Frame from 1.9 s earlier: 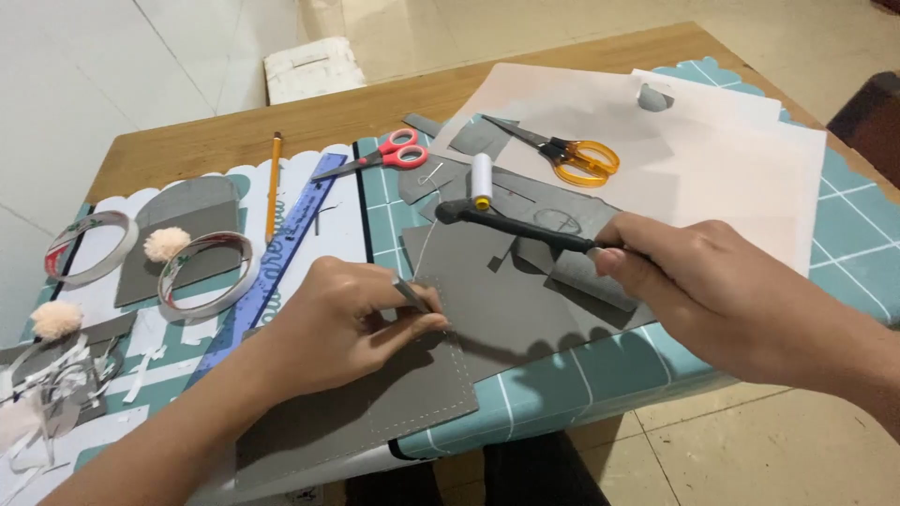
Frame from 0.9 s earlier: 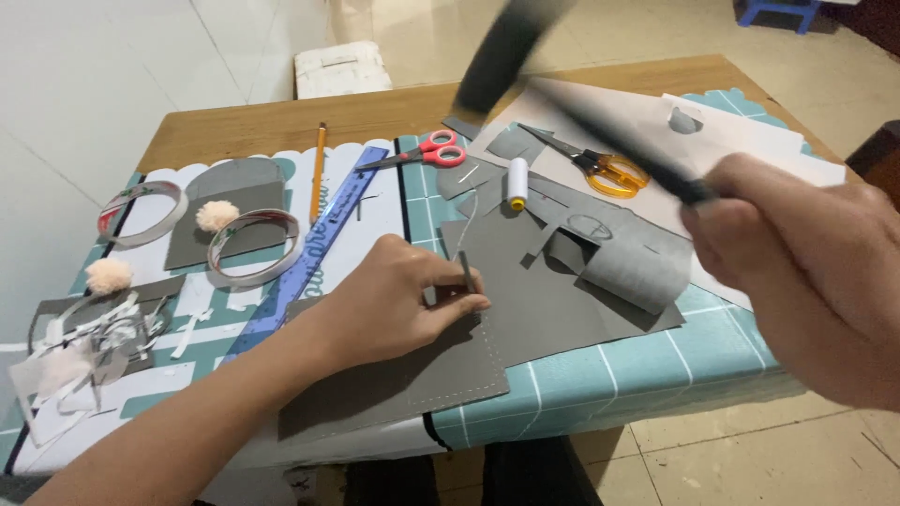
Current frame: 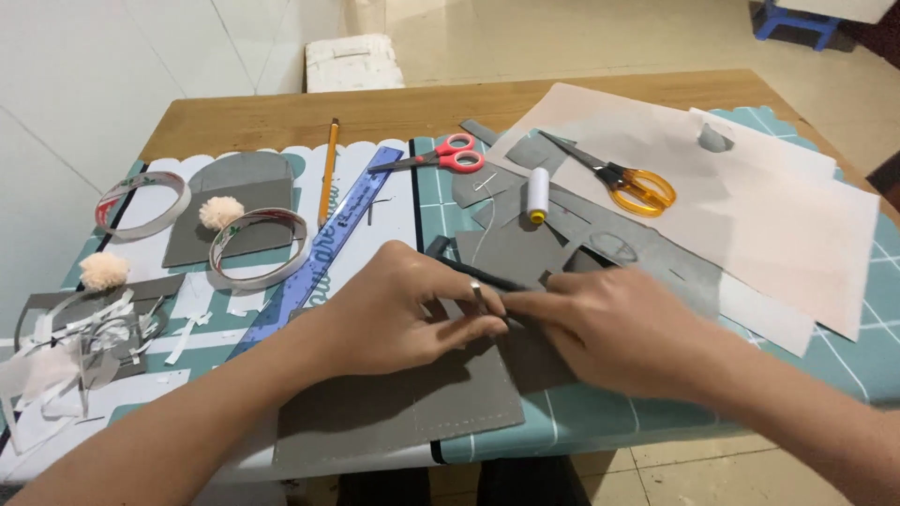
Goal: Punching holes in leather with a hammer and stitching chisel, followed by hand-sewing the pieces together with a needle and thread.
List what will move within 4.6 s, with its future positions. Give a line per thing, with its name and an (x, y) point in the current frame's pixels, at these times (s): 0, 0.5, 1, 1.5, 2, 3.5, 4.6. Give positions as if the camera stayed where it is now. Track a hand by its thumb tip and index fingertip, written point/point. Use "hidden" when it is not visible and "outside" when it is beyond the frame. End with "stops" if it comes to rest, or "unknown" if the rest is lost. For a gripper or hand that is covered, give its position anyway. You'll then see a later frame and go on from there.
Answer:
small black hammer: (485, 277) (489, 268) (489, 268) (489, 268) (489, 268) (551, 172) (581, 212)
metal pronged stitching chisel: (478, 298) (461, 245) (477, 275) (483, 303) (475, 305) (477, 277) (484, 284)
left hand: (503, 330)/(498, 325) (480, 254)/(478, 270) (496, 292)/(494, 292) (500, 308)/(495, 311) (499, 312)/(493, 309) (494, 299)/(472, 308) (496, 316)/(485, 312)
right hand: (543, 317)/(496, 302) (511, 369)/(502, 299) (512, 369)/(500, 294) (508, 368)/(499, 302) (506, 366)/(499, 300) (642, 232)/(631, 224) (698, 276)/(681, 279)

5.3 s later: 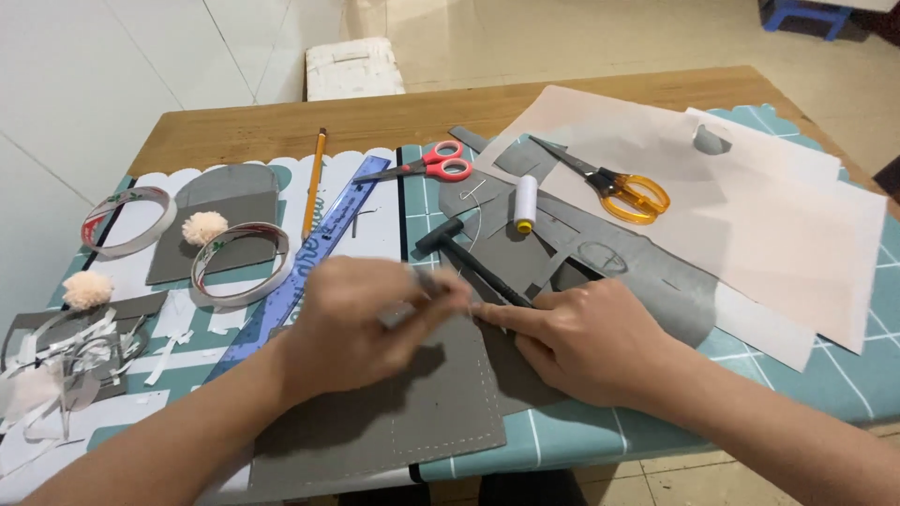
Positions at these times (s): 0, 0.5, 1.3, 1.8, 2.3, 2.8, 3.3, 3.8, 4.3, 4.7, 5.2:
small black hammer: (475, 266) (475, 266) (475, 266) (475, 266) (475, 266) (487, 253) (540, 220) (551, 303) (534, 278) (533, 209) (474, 276)
metal pronged stitching chisel: (436, 288) (450, 286) (450, 292) (450, 286) (450, 282) (464, 280) (457, 278) (458, 291) (463, 308) (466, 289) (431, 253)
left hand: (463, 305)/(460, 296) (469, 300)/(441, 317) (471, 306)/(449, 317) (472, 302)/(431, 324) (472, 300)/(471, 301) (478, 300)/(462, 307) (473, 306)/(463, 310) (462, 301)/(462, 306) (464, 307)/(476, 303) (474, 319)/(464, 317) (453, 270)/(456, 270)
right hand: (525, 330)/(476, 310) (525, 332)/(478, 311) (525, 330)/(475, 309) (524, 332)/(478, 311) (522, 329)/(476, 311) (525, 306)/(520, 250) (656, 266)/(632, 261) (678, 308)/(661, 319) (666, 291)/(660, 275) (648, 249)/(619, 232) (510, 301)/(482, 269)

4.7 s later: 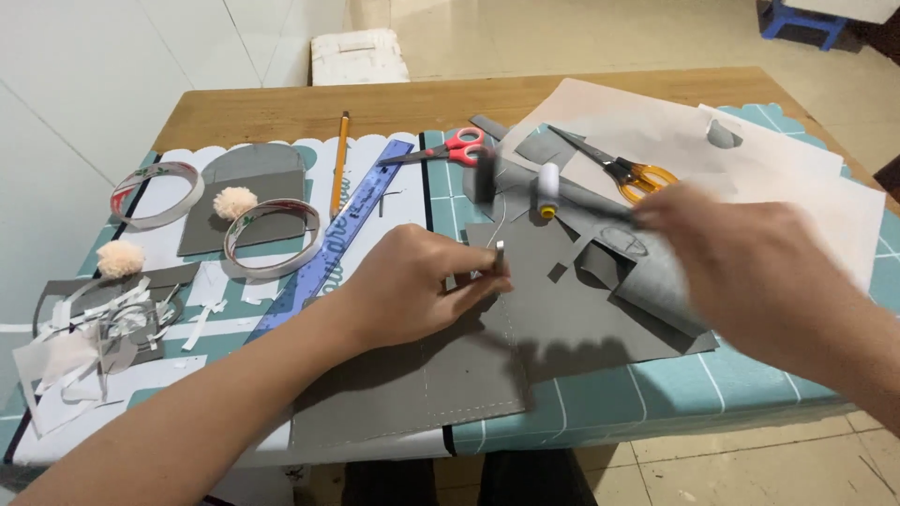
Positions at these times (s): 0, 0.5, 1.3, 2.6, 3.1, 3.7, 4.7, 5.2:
small black hammer: (562, 190) (501, 253) (519, 184) (534, 190) (533, 189) (539, 189) (575, 185) (598, 183)
metal pronged stitching chisel: (499, 263) (468, 227) (410, 171) (455, 220) (456, 220) (472, 213) hidden hidden
stitched gray leather panel: (415, 368) (415, 368) (415, 368) (415, 368) (415, 368) (415, 368) (415, 347) (416, 339)
left hand: (507, 290)/(496, 290) (489, 243)/(491, 244) (427, 164)/(424, 198) (475, 221)/(476, 233) (475, 222)/(477, 231) (494, 226)/(486, 237) (465, 308)/(438, 262) (453, 287)/(457, 262)
right hand: (671, 229)/(642, 213) (534, 279)/(507, 249) (577, 231)/(555, 203) (590, 260)/(559, 244) (592, 260)/(560, 242) (592, 252)/(561, 242) (494, 175)/(530, 176) (506, 158)/(508, 162)

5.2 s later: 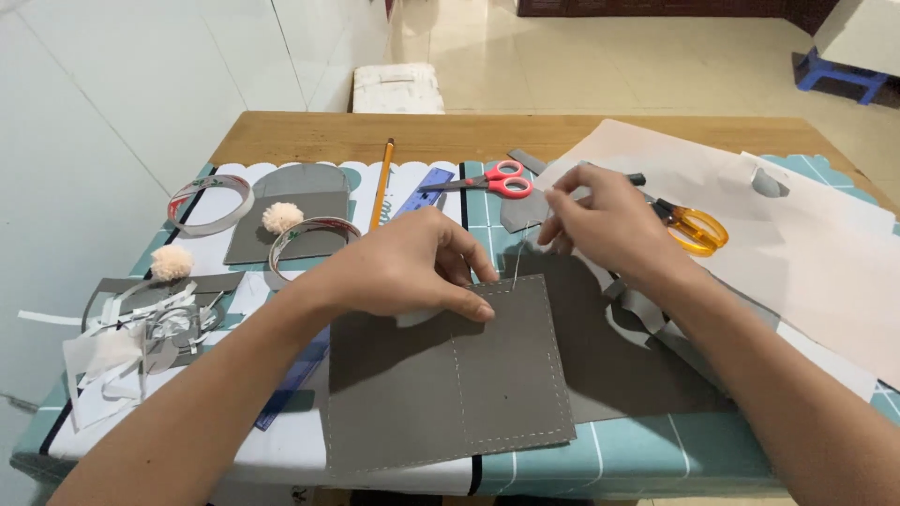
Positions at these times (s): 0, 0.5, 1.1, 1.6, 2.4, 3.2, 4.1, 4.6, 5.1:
stitched gray leather panel: (447, 368) (446, 371) (443, 329) (438, 318) (437, 320) (438, 323) (459, 321) (455, 345) (451, 338)
sewing needle with white thread: (534, 222) (549, 202) (570, 174) (486, 233) (487, 232) (490, 233) (508, 234) (640, 123) (630, 133)
left hand: (491, 320)/(495, 295) (491, 312)/(478, 305) (469, 253)/(461, 267) (473, 227)/(465, 241) (471, 227)/(467, 229) (469, 233)/(476, 237) (491, 239)/(505, 234) (500, 270)/(501, 279) (494, 262)/(496, 258)
right hand: (548, 195)/(548, 199) (560, 172)/(539, 158) (584, 165)/(584, 165) (494, 242)/(507, 272) (495, 241)/(510, 266) (497, 243)/(532, 269) (507, 221)/(510, 243) (636, 121)/(648, 136) (630, 135)/(641, 142)

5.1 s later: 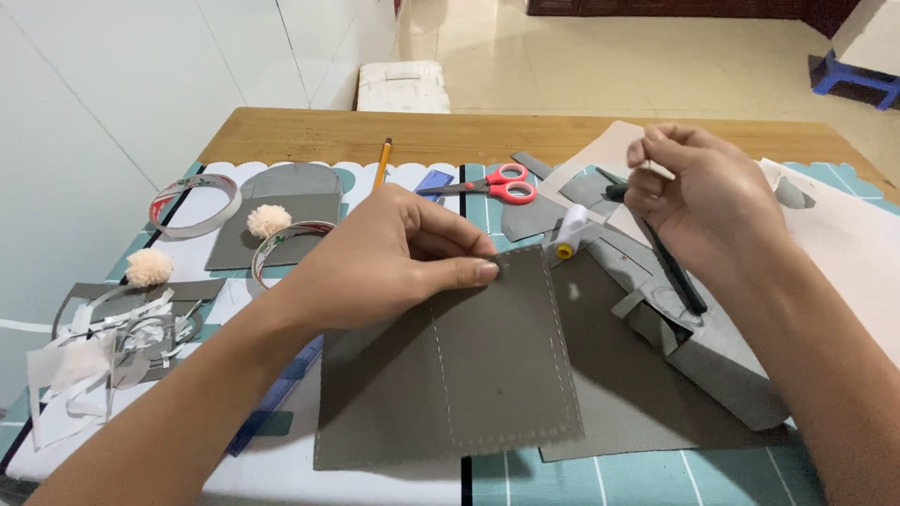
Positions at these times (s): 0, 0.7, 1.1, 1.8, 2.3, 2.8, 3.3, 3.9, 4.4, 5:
stitched gray leather panel: (443, 363) (430, 348) (430, 350) (428, 361) (410, 316) (461, 325) (436, 315) stops
sewing needle with white thread: (645, 136) (497, 246) (496, 248) (493, 257) (526, 234) (517, 206) (516, 223) (503, 238) stops
left hand: (494, 277)/(496, 272) (476, 250)/(477, 248) (476, 252)/(477, 252) (464, 262)/(483, 259) (449, 223)/(451, 219) (501, 237)/(484, 237) (483, 258)/(501, 272) (476, 260)/(499, 235) (478, 261)/(509, 241) (479, 260)/(499, 231)
right hand: (645, 138)/(657, 146) (514, 252)/(516, 270) (513, 255)/(517, 270) (508, 264)/(510, 283) (533, 233)/(551, 260) (523, 212)/(521, 232) (527, 223)/(525, 244) (510, 239)/(521, 267) (507, 240)/(515, 265) (508, 241)/(508, 264)

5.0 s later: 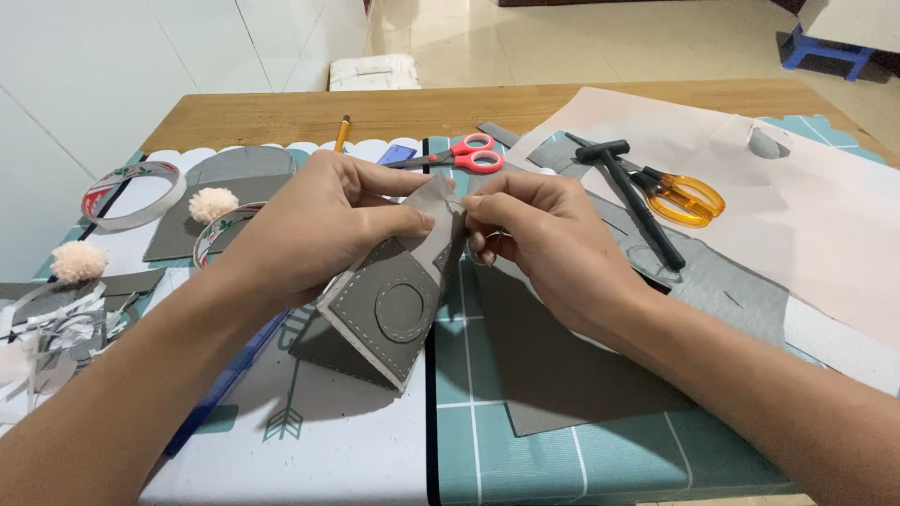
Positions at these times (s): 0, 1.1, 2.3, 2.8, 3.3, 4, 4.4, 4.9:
stitched gray leather panel: (394, 284) (407, 303) (398, 307) (383, 313) (370, 300) (384, 321) stops
sewing needle with white thread: (454, 201) (466, 174) (446, 207) (519, 108) (426, 213) (449, 218) stops
left hand: (434, 224)/(456, 195) (450, 221)/(455, 222) (435, 222)/(433, 144) (428, 247)/(435, 185) (408, 216)/(408, 209) (430, 220)/(425, 220) stops
right hand: (465, 203)/(465, 227) (472, 178)/(460, 195) (453, 208)/(457, 205) (516, 114)/(532, 141) (461, 239)/(449, 249) (462, 216)/(479, 238) stops

